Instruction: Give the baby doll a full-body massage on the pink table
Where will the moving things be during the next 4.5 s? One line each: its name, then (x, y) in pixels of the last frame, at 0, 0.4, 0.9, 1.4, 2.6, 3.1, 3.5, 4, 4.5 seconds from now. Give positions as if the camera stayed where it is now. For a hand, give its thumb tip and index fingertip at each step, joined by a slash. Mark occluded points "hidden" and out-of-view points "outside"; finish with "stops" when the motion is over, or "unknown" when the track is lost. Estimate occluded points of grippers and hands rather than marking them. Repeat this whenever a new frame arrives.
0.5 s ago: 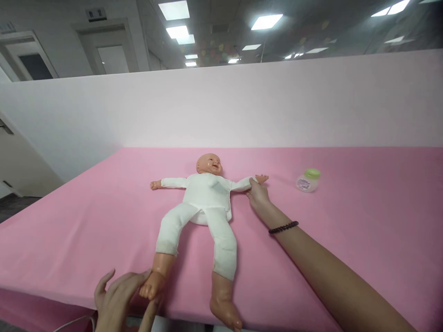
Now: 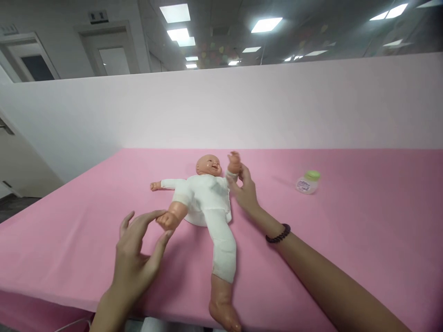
left hand: (165, 230)/(164, 217) (175, 217)/(172, 206) (154, 294)/(155, 283) (154, 291)/(155, 279) (162, 189)/(158, 182) (181, 171)/(176, 164) (200, 189)/(206, 184) (163, 172)/(165, 170) (180, 178)/(174, 168)
right hand: (229, 176)/(234, 163) (223, 184)/(219, 170) (249, 177)/(252, 173) unknown

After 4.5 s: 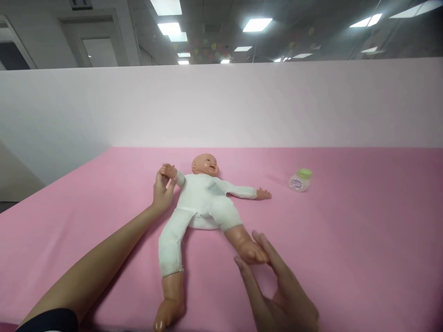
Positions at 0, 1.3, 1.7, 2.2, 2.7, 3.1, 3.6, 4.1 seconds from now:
left hand: (175, 178)/(168, 168) (170, 175)/(164, 168) (189, 193)/(192, 183) unknown
right hand: (245, 258)/(254, 239) (240, 261)/(250, 239) (217, 223)/(219, 204) (243, 291)/(245, 271) (243, 282)/(250, 260) (216, 225)/(216, 207) unknown

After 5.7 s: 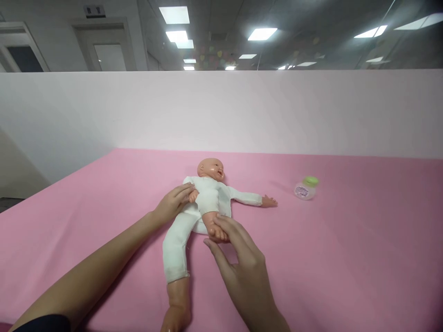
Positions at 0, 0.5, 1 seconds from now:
left hand: (188, 197)/(192, 187) (167, 176)/(161, 174) (168, 176)/(162, 174)

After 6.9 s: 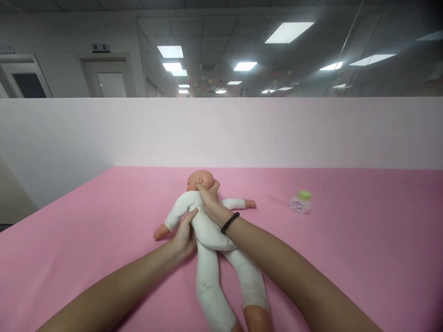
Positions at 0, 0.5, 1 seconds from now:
left hand: (198, 208)/(207, 205) (192, 208)/(195, 210) (192, 209)/(181, 210)
right hand: (197, 183)/(213, 180) (198, 187)/(212, 186) (210, 203)/(210, 195)

